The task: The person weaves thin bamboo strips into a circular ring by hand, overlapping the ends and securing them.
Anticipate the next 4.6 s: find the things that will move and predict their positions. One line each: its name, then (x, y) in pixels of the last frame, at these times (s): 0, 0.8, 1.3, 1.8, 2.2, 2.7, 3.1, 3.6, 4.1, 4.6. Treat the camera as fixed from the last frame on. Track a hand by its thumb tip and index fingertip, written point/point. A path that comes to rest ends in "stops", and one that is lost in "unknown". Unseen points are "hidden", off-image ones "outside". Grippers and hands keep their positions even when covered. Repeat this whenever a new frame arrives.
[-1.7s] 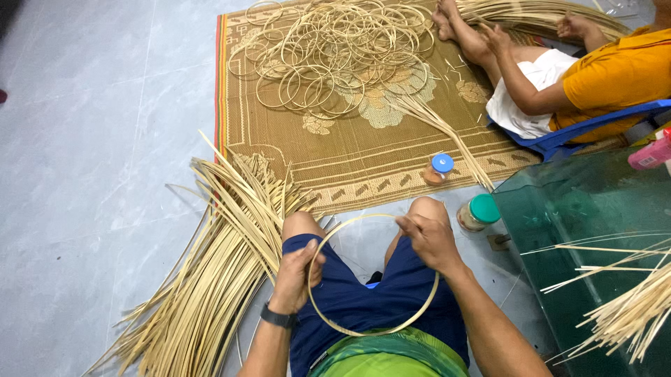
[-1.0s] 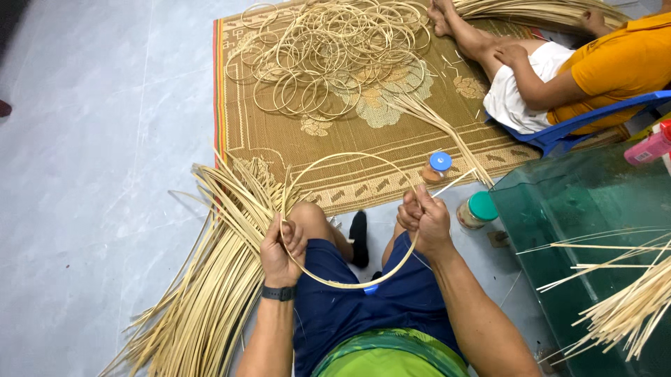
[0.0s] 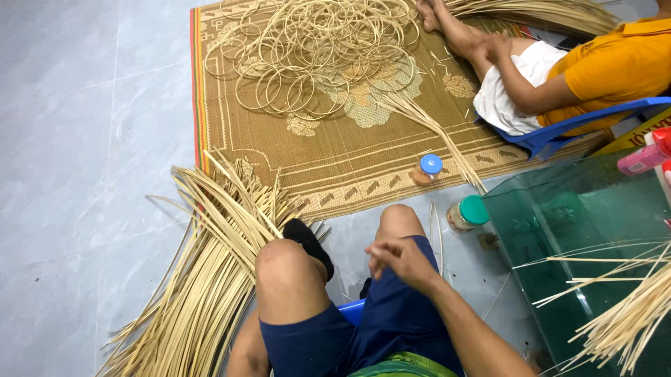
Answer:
flat bamboo strip ring: hidden (281, 319) (380, 275) (338, 308) (352, 297) (346, 297) (340, 293) (336, 294) (371, 253) (375, 242)
thin bamboo binding strip: (390, 228) (391, 232) (491, 221) (453, 232) (416, 266) (419, 279) (386, 283) (341, 316) (372, 265) (384, 269)
left hand: (268, 264)/(276, 265) outside/(278, 376) outside (121, 314)/(139, 307) (269, 269)/(261, 287) (265, 258)/(249, 278) (278, 264)/(287, 267) (338, 267)/(336, 283) (351, 266)/(358, 264) (357, 264)/(357, 271)
right hand: (374, 250)/(366, 254) (372, 234)/(353, 242) (524, 162)/(549, 145) (499, 194)/(487, 174) (413, 244)/(429, 254) (394, 240)/(415, 252) (375, 271)/(371, 262) (358, 284)/(339, 280) (376, 264)/(381, 249) (370, 267)/(379, 254)

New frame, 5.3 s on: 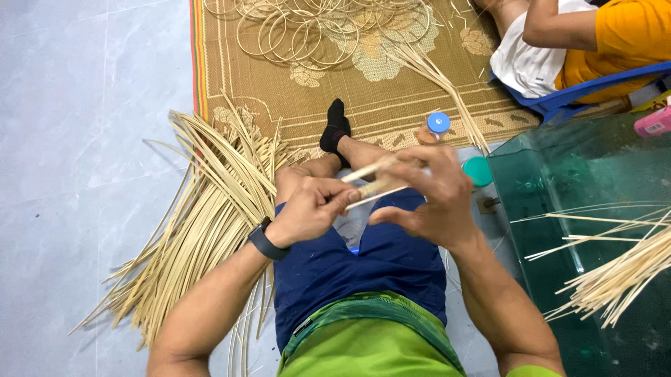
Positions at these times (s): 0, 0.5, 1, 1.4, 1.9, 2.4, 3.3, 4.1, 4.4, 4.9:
flat bamboo strip ring: (375, 178) (370, 135) (379, 148) (367, 175) (362, 178) (342, 183) (421, 220) (412, 237) (338, 181) (382, 201)
thin bamboo binding strip: (383, 195) (375, 186) (372, 189) (349, 186) (352, 186) (339, 182) (378, 187) (378, 204) (384, 203) (396, 201)
left hand: (356, 197)/(360, 203) (342, 184)/(354, 181) (348, 189)/(357, 195) (359, 203)/(361, 206) (364, 210)/(366, 215) (358, 211)/(355, 214) (379, 253)/(384, 256) (368, 251)/(376, 254) (339, 226)/(348, 225) (347, 237)/(356, 241)
right hand: (380, 216)/(398, 178) (389, 190)/(392, 195) (379, 190)/(384, 190) (375, 188)/(381, 171) (371, 201)/(367, 205) (373, 206)/(391, 211) (355, 212)/(355, 218) (358, 208)/(352, 213) (349, 206)/(341, 203) (358, 197)/(353, 205)

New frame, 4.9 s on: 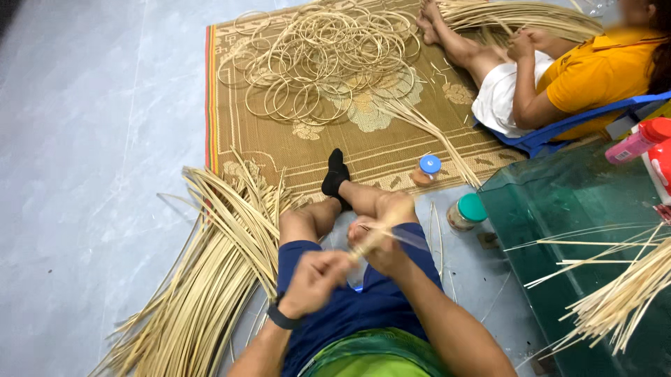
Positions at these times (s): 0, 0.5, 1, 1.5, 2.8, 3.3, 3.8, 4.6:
flat bamboo strip ring: (375, 232) (321, 219) (342, 222) (366, 320) (315, 312) (330, 289) (366, 251) (398, 257)
thin bamboo binding strip: (388, 232) (361, 225) (338, 218) (318, 212) (297, 248) (244, 236) (350, 293) (362, 216)
left hand: (345, 267)/(353, 271) (329, 254)/(333, 247) (313, 258)/(307, 245) (325, 267)/(327, 266) (322, 256)/(322, 270) (304, 240)/(299, 245) (329, 243)/(330, 233) (359, 243)/(355, 247)
right hand: (354, 229)/(350, 238) (335, 258)/(334, 251) (315, 246)/(308, 249) (326, 247)/(331, 244) (330, 260)/(333, 256) (353, 245)/(348, 238) (338, 240)/(336, 255) (360, 179)/(359, 196)

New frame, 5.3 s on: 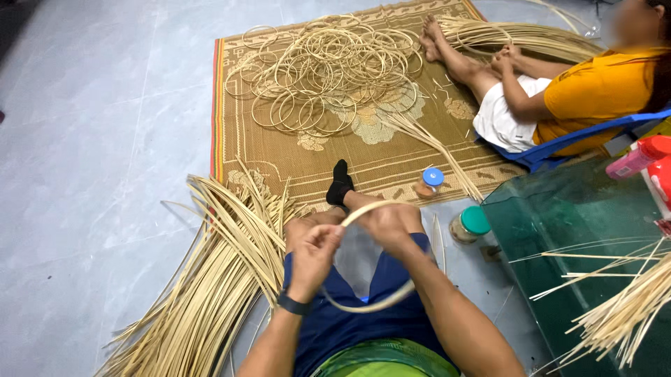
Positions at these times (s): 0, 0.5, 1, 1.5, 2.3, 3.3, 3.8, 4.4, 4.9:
flat bamboo strip ring: (369, 257) (382, 285) (374, 293) (358, 248) (364, 258) (354, 207) (346, 206) stops
thin bamboo binding strip: (355, 228) (346, 235) (383, 218) (401, 200) (416, 227) (402, 219) (396, 217) (399, 223) (398, 226)
left hand: (339, 230)/(342, 231) (336, 220)/(346, 235) (328, 208)/(337, 236) (289, 218)/(300, 235) (305, 208)/(311, 223) (277, 200)/(289, 215) (276, 216)/(291, 230) (274, 218)/(289, 235) (275, 224)/(293, 239)
right hand: (360, 215)/(365, 220) (348, 247)/(352, 219) (337, 240)/(350, 237) (398, 196)/(392, 209) (412, 203)/(409, 224) (422, 174)/(407, 187) (411, 192)/(396, 201) (408, 202)/(396, 211) (409, 205)/(399, 218)

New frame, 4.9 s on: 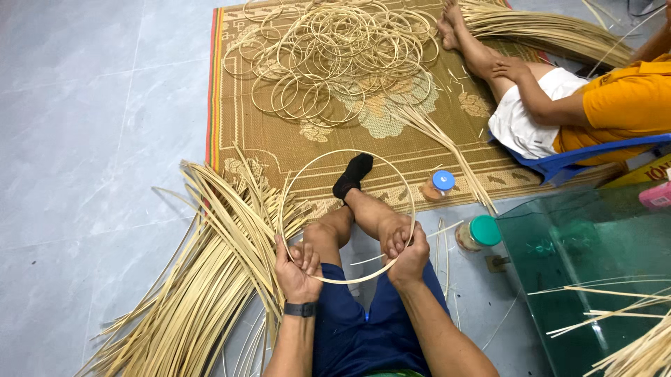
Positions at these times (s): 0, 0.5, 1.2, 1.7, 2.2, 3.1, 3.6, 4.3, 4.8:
flat bamboo strip ring: (348, 216) (348, 221) (235, 72) stops
flat bamboo strip ring: hidden hidden hidden hidden hidden (180, 319) (374, 311) (357, 317) (353, 313)
thin bamboo binding strip: (407, 244) (407, 246) (390, 197) (408, 271) (409, 266) (496, 238) (555, 219) (488, 271) (412, 331)
left hand: (273, 237)/(293, 256) (273, 236)/(287, 258) (241, 306)/(253, 300) (288, 277)/(263, 286) (270, 288)/(273, 298) outside (100, 342)/(126, 357) (265, 265)/(266, 276) (311, 271)/(317, 279)
right hand: (420, 221)/(408, 236) (421, 222)/(407, 237) (375, 183)/(369, 178) (412, 259)/(415, 254) (410, 257)/(415, 253) (462, 220)/(435, 214) (578, 199)/(546, 188) (423, 250)/(442, 266) (397, 287)/(388, 275)

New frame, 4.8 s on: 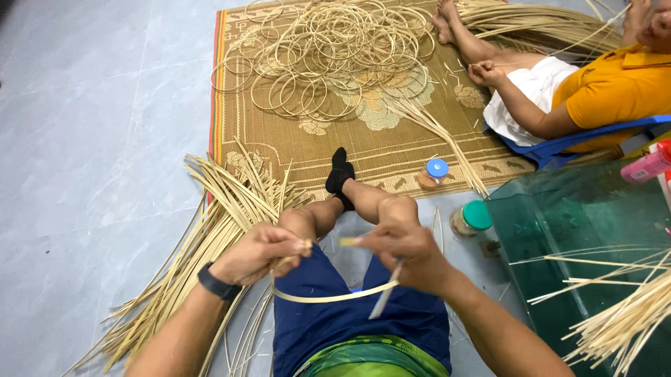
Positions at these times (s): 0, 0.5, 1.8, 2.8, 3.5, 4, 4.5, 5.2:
flat bamboo strip ring: (338, 278) (335, 277) (399, 177) (367, 157) (343, 201) (343, 205) (434, 264) (401, 221)
thin bamboo binding strip: (388, 288) (382, 280) (442, 200) (375, 211) (336, 206) (360, 241) (384, 275) (399, 221)
left hand: (301, 243)/(306, 251) (346, 257)/(345, 265) (361, 212)/(369, 213) (342, 205)/(353, 203) (349, 226)/(355, 221) (348, 227)/(352, 227) (395, 297)/(397, 300) (359, 259)/(366, 267)
right hand: (376, 252)/(366, 239) (366, 258)/(358, 253) (395, 189)/(396, 199) (377, 212)/(379, 211) (384, 213)/(387, 208) (360, 250)/(360, 250) (356, 252)/(355, 256) (390, 226)/(380, 230)

